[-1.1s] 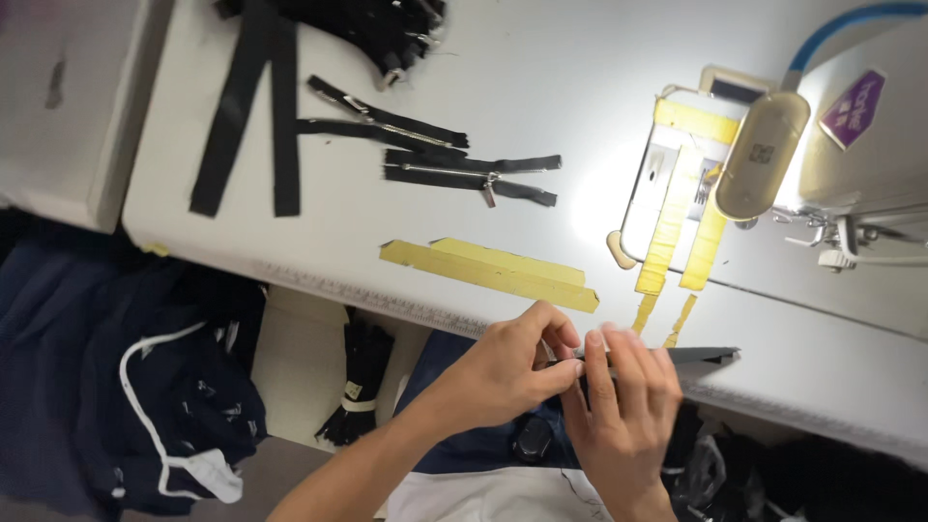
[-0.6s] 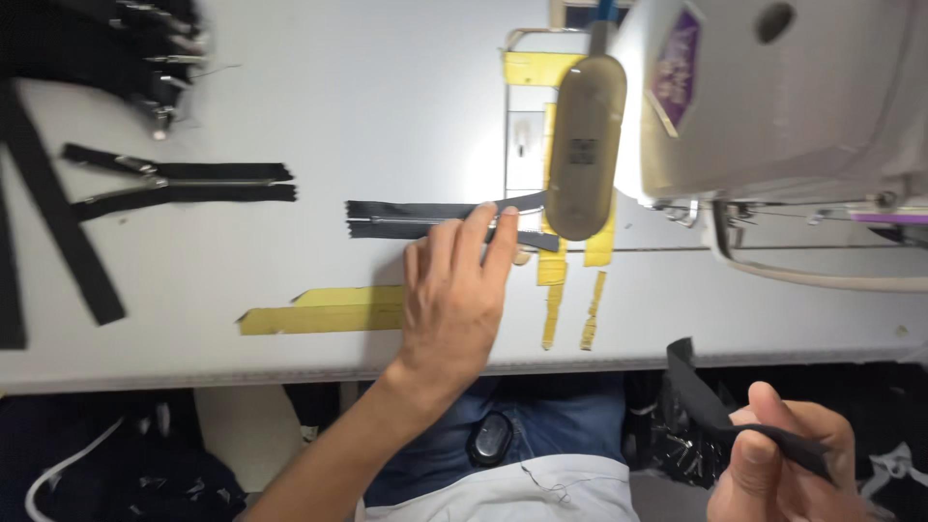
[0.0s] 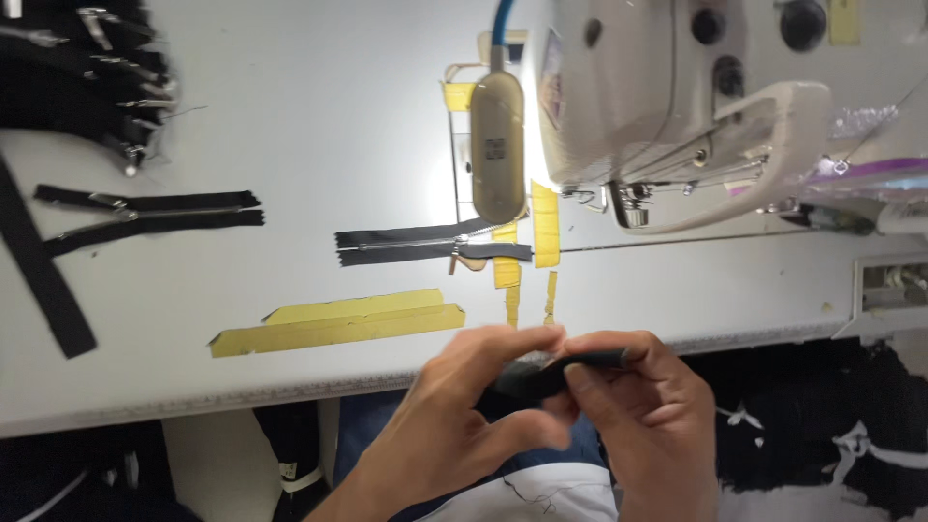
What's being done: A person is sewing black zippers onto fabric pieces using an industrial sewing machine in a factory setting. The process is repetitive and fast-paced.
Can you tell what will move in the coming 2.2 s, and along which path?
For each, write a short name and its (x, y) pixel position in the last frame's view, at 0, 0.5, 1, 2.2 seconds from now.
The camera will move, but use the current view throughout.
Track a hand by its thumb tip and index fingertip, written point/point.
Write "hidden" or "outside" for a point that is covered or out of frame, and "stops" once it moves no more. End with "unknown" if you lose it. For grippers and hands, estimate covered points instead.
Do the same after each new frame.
black fabric strip: (551, 374) (536, 369) (513, 360) (519, 401)
left hand: (559, 419)/(545, 326) (520, 376)/(517, 382) (494, 376)/(487, 371) (503, 406)/(503, 400)
right hand: (572, 366)/(575, 350) (557, 360)/(550, 337) (551, 358)/(547, 348) (546, 413)/(540, 373)

